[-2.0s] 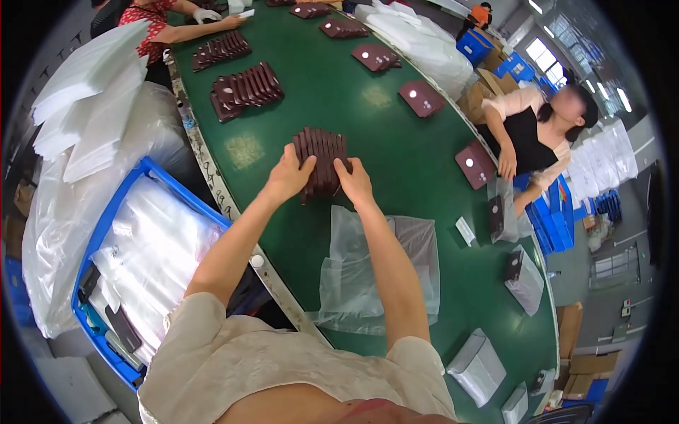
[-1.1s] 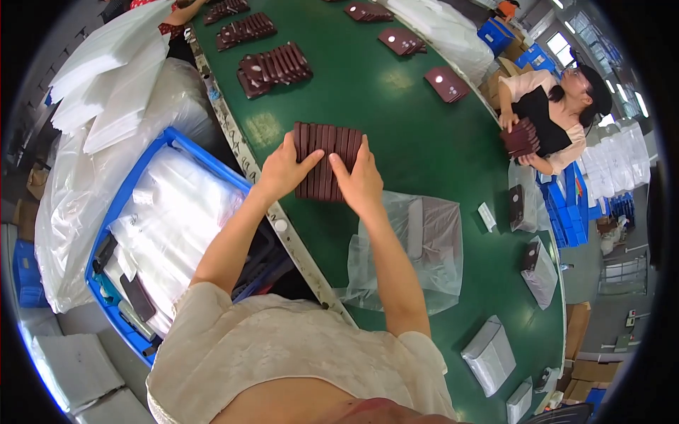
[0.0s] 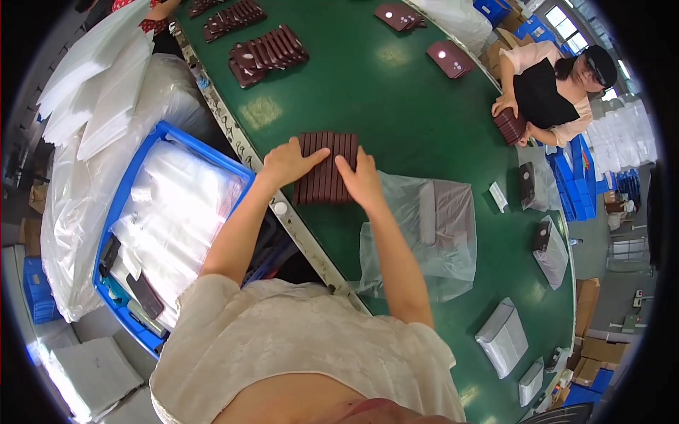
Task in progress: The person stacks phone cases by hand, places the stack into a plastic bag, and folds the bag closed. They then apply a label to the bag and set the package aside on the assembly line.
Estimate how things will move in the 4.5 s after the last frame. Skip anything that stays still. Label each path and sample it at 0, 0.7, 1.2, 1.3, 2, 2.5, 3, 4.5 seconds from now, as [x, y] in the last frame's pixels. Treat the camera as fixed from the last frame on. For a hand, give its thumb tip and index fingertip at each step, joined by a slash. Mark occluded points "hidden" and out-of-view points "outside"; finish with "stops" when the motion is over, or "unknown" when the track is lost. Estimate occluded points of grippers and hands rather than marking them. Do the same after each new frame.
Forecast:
thick stack of maroon phone cases: [326, 167] [332, 170] [333, 170] [334, 173] [347, 160] [342, 164] [360, 173] [422, 242]
left hand: [327, 153]/[292, 145] [333, 155]/[306, 144] [347, 158]/[339, 131] [349, 160]/[342, 134] [340, 187]/[327, 155] [337, 180]/[328, 160] [341, 210]/[346, 192] [430, 296]/[430, 291]
right hand: [340, 155]/[355, 143] [343, 163]/[365, 150] [345, 169]/[370, 152] [345, 169]/[370, 152] [350, 188]/[375, 169] [368, 175]/[385, 170] [360, 196]/[401, 167] [416, 267]/[456, 246]

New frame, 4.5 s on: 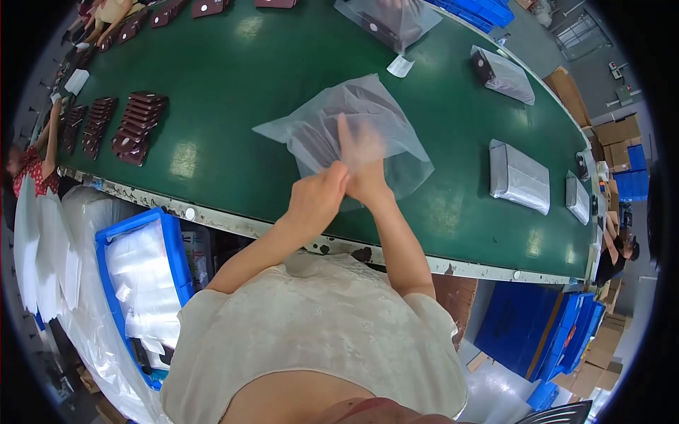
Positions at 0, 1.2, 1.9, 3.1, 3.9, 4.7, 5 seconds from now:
thick stack of maroon phone cases: [329, 143] [326, 120] [290, 121] [294, 108] stops
translucent plastic bag: [352, 138] [352, 137] [318, 134] [306, 109] [322, 114] stops
small stack of maroon phone cases: [146, 109] [146, 109] [146, 109] [146, 109] [158, 96] [207, 145] [206, 146]
small stack of maroon phone cases: [133, 143] [133, 143] [133, 143] [133, 143] [141, 147] [164, 143] [164, 143]
left hand: [347, 181]/[340, 177] [316, 200]/[305, 200] [238, 144]/[247, 149] [160, 121]/[152, 112] [142, 115]/[138, 114] [166, 123]/[196, 133] [145, 155]/[170, 137]
right hand: [330, 167]/[344, 118] [311, 130]/[335, 93] [263, 143]/[279, 103] [234, 134]/[219, 107] [164, 102]/[168, 81] [217, 155]/[221, 129] [210, 162]/[222, 135]

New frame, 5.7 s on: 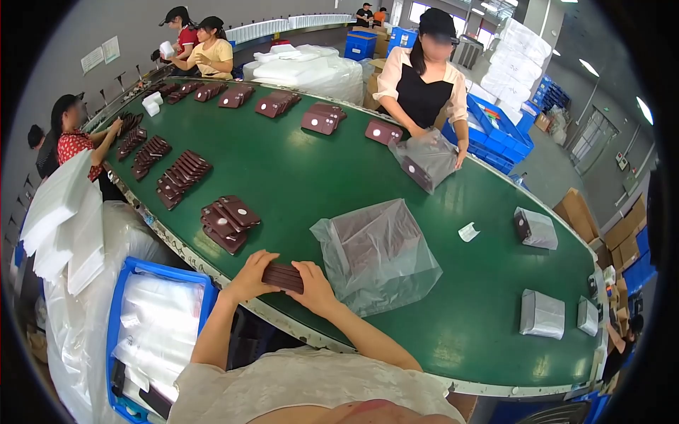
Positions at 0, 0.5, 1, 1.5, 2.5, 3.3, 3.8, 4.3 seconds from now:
thick stack of maroon phone cases: [353, 244] [353, 244] [353, 244] [353, 244] [353, 244] [353, 244] [365, 258] [369, 265]
translucent plastic bag: [377, 255] [377, 255] [382, 250] [382, 254] [379, 260] [373, 261] [381, 267] [384, 275]
small stack of maroon phone cases: [283, 277] [380, 303] [368, 294] [362, 290] [354, 289] [340, 279] stops
maroon phone case stack with white foam: [393, 230] [393, 230] [393, 230] [393, 230] [393, 230] [393, 230] [405, 242] [412, 253]
left hand: [278, 287]/[280, 258] [308, 288]/[301, 266] [343, 279]/[337, 278] [345, 285]/[342, 284] [342, 313]/[339, 311] [344, 323]/[342, 322] [343, 234]/[341, 231] [353, 242]/[348, 241]
right hand: [290, 293]/[294, 263] [382, 324]/[404, 304] [371, 309]/[388, 296] [359, 305]/[380, 290] [346, 307]/[369, 292] [343, 302]/[360, 289] [344, 308]/[366, 295] [338, 308]/[361, 308]

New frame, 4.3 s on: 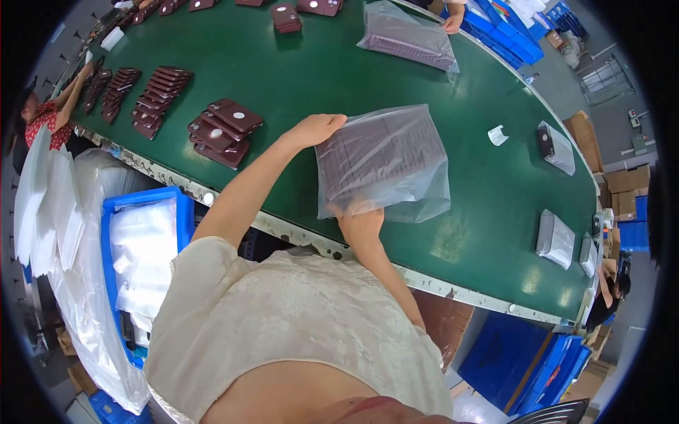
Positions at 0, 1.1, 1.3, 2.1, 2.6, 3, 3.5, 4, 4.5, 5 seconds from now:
thick stack of maroon phone cases: [366, 152] [356, 118] [356, 117] [359, 114] [365, 116] [375, 120] [379, 114] [389, 105] [390, 122] [390, 122]
translucent plastic bag: [383, 162] [368, 138] [369, 138] [372, 138] [374, 139] [381, 139] [396, 102] [390, 126] [382, 147] [390, 145]
small stack of maroon phone cases: [333, 166] [321, 122] [322, 121] [324, 117] [326, 115] [335, 116] [325, 103] [339, 93] [356, 111] [356, 111]
maroon phone case stack with white foam: [415, 139] [404, 122] [404, 121] [406, 117] [413, 124] [422, 128] [444, 130] [446, 125] [432, 135] [432, 135]
left hand: [343, 122]/[337, 121] [298, 167]/[294, 165] [301, 163]/[297, 161] [310, 174]/[308, 172] [304, 168]/[299, 167] [315, 160]/[314, 143] [310, 41]/[322, 34] [307, 108]/[324, 90] [353, 141]/[377, 125] [350, 163]/[373, 145]
right hand: [330, 203]/[356, 202] [315, 175]/[314, 164] [330, 171]/[331, 156] [320, 156]/[327, 123] [338, 149]/[339, 119] [393, 183]/[415, 163] [492, 116]/[485, 99] [473, 165]/[472, 151] [410, 158]/[429, 131] [394, 184]/[401, 169]

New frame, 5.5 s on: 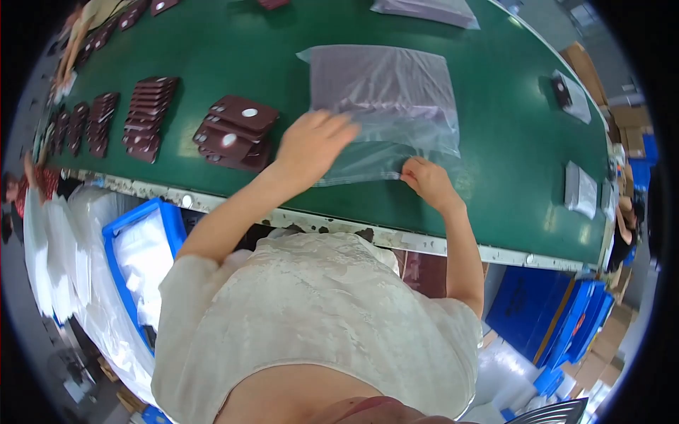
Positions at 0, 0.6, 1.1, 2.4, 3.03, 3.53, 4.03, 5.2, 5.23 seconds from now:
translucent plastic bag: [383, 108] [384, 109] [382, 100] [378, 85] [378, 85] [378, 85] [378, 85] [390, 76] [391, 76]
small white label sheet: hidden [213, 4] [213, 4] [209, 2] [209, 7] [211, 7] [216, 9] [219, 17] [219, 17]
thin adhesive backing strip: [371, 177] [433, 278] [463, 217] hidden hidden hidden hidden hidden hidden
left hand: [335, 145]/[353, 130] [312, 139]/[327, 133] [304, 148]/[296, 142] [213, 13]/[205, 8] [210, 16]/[205, 14] [211, 15]/[207, 16] [208, 20]/[206, 19] [339, 81]/[353, 72] [331, 75]/[344, 65]
right hand: [405, 177]/[409, 172] [447, 278]/[446, 279] [442, 156]/[440, 150] [474, 203]/[468, 206] [449, 193]/[447, 197] [420, 199]/[420, 201] [390, 287]/[390, 288] [452, 279]/[459, 271] [454, 271]/[461, 264]

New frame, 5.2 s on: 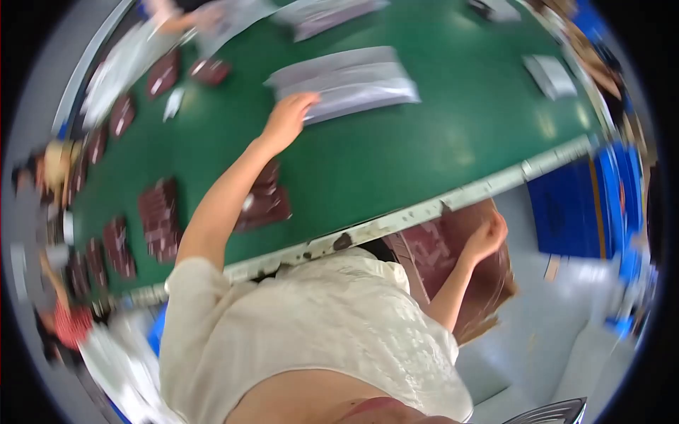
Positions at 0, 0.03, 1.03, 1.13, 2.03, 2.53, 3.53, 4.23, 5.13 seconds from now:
small stack of maroon phone cases: [263, 199] [263, 199] [254, 161] [266, 158] [266, 176] [266, 170] [265, 151] [293, 154] [281, 139]
translucent plastic bag: hidden hidden hidden hidden hidden hidden [181, 353] [186, 194] [251, 160]
left hand: [309, 110]/[316, 97] [301, 108]/[306, 95] [198, 165]/[201, 157] [214, 153]/[220, 144] [206, 185]/[214, 176] [204, 184]/[213, 179] [165, 355]/[169, 356] [182, 175]/[188, 181] [255, 204]/[228, 184]
right hand: [486, 218]/[488, 209] [483, 211]/[486, 201] [249, 187]/[228, 149] [250, 182]/[234, 142] [252, 198]/[252, 166] [250, 204]/[249, 172] [251, 178]/[256, 154] [273, 179]/[289, 143] [268, 156]/[282, 140]

